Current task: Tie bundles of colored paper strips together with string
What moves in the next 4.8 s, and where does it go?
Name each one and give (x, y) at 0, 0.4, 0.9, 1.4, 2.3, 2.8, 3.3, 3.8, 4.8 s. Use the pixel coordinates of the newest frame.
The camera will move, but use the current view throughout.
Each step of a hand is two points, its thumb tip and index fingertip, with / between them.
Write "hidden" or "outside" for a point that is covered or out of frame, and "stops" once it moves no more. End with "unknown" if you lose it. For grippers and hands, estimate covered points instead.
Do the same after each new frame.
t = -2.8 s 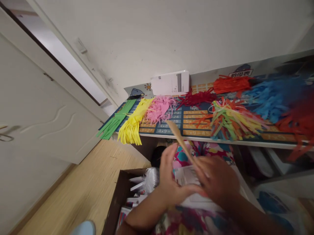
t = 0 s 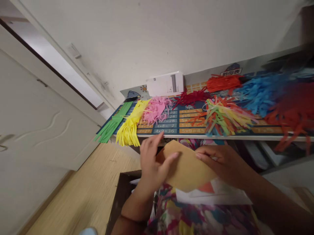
tan folded paper sheet: (187, 168) (190, 168) (190, 172) (194, 174) (288, 99) stops
white box printed with colorful tassels: (212, 191) (212, 191) (212, 191) (212, 191) (208, 179) (196, 173) (190, 118) (179, 114) (185, 113)
multicolored bundle of paper strips: (226, 116) (226, 116) (226, 116) (226, 116) (226, 116) (226, 116) (226, 116) (226, 115) (210, 133)
left hand: (175, 153)/(169, 139) (181, 152)/(182, 153) (180, 150)/(184, 154) (183, 151)/(187, 156) (198, 183)/(195, 162) (193, 164)/(185, 142) (189, 136)/(183, 117) (178, 131)/(180, 118) (186, 126)/(188, 115)
right hand: (196, 152)/(197, 163) (191, 153)/(186, 155) (191, 151)/(185, 150) (194, 153)/(191, 148) unknown

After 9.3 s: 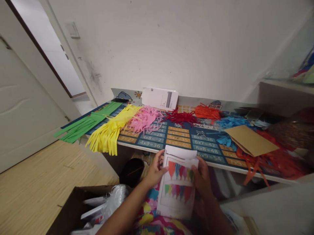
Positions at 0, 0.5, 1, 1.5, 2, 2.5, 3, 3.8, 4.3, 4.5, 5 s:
white box printed with colorful tassels: (178, 183) (176, 186) (176, 188) (176, 190) (178, 190) (179, 194) (177, 194) (180, 193) (188, 195) stops
left hand: (169, 168)/(164, 151) (167, 160)/(167, 158) (167, 162)/(170, 159) (171, 160)/(172, 157) (171, 161)/(174, 159) (175, 167)/(173, 160) (175, 168)/(175, 165) (183, 173)/(180, 166) (187, 177)/(193, 167) (192, 176)/(195, 170) (192, 177)/(201, 172)
right hand: (194, 166)/(196, 158) (194, 164)/(190, 163) (194, 167)/(191, 166) (190, 163)/(185, 161) (190, 166)/(186, 164) (178, 164)/(174, 163) (177, 167)/(176, 167) (192, 174)/(188, 164) (194, 180)/(188, 175) (194, 180)/(187, 176) (192, 181)/(189, 182)

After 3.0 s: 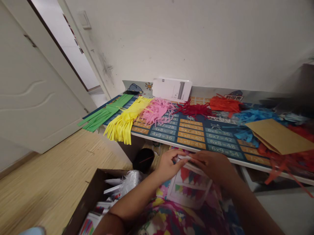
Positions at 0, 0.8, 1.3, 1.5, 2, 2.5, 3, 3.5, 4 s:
white box printed with colorful tassels: (189, 183) (190, 183) (193, 184) (193, 185) (192, 186) (190, 185) (192, 188) (195, 193) (194, 196)
left hand: (188, 159)/(187, 156) (196, 165)/(192, 157) (201, 168)/(207, 159) (206, 168)/(209, 162) (207, 169)/(216, 165) (206, 169)/(215, 168) (211, 175)/(218, 172) (210, 180)/(217, 176) (205, 181)/(215, 177)
right hand: (190, 159)/(188, 158) (206, 166)/(201, 156) (208, 172)/(201, 167) (208, 172)/(200, 167) (205, 172)/(202, 173) (205, 174)/(199, 169) (202, 179)/(198, 173) (203, 183)/(197, 179) (205, 185)/(197, 175)

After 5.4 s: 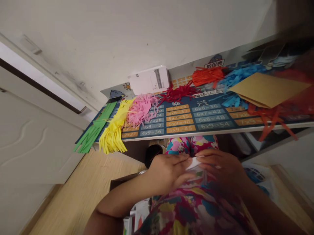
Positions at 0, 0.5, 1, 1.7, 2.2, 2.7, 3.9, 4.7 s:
tan folded paper sheet: (269, 89) (269, 89) (258, 88) (242, 67) (201, 134) (199, 147) (215, 96) (224, 95)
white box printed with colorful tassels: (195, 173) (190, 166) (184, 158) (178, 168) (162, 197) (162, 197) (185, 162) (187, 167)
left hand: (193, 173)/(195, 161) (177, 150)/(181, 147) (175, 134)/(179, 131) (179, 126)/(178, 115) (183, 116)/(192, 118) (186, 117)/(193, 121) (187, 141)/(186, 133) (189, 163)/(192, 154)
right hand: (201, 162)/(196, 160) (202, 148)/(199, 146) (290, 70)/(301, 72) (258, 58)/(255, 59) (199, 112)/(193, 111) unknown

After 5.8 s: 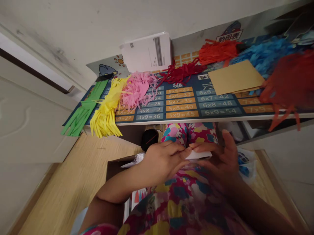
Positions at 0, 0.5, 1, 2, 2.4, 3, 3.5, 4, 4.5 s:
white box printed with colorful tassels: (195, 159) (189, 154) (191, 154) (185, 151) (186, 150) (187, 145) (189, 144) stops
left hand: (189, 164)/(193, 150) (181, 160)/(183, 153) (181, 158)/(183, 154) (173, 154)/(180, 148) (176, 156)/(183, 151) (179, 153)/(185, 147) (181, 153)/(187, 147) (183, 153)/(189, 146) (180, 153)/(191, 145)
right hand: (199, 161)/(226, 132) (199, 156)/(222, 129) (200, 155)/(222, 128) (251, 181)/(260, 138) (212, 162)/(205, 143) (193, 148)/(192, 149) (196, 147)/(193, 150) (195, 144)/(193, 150) (195, 144)/(192, 148)

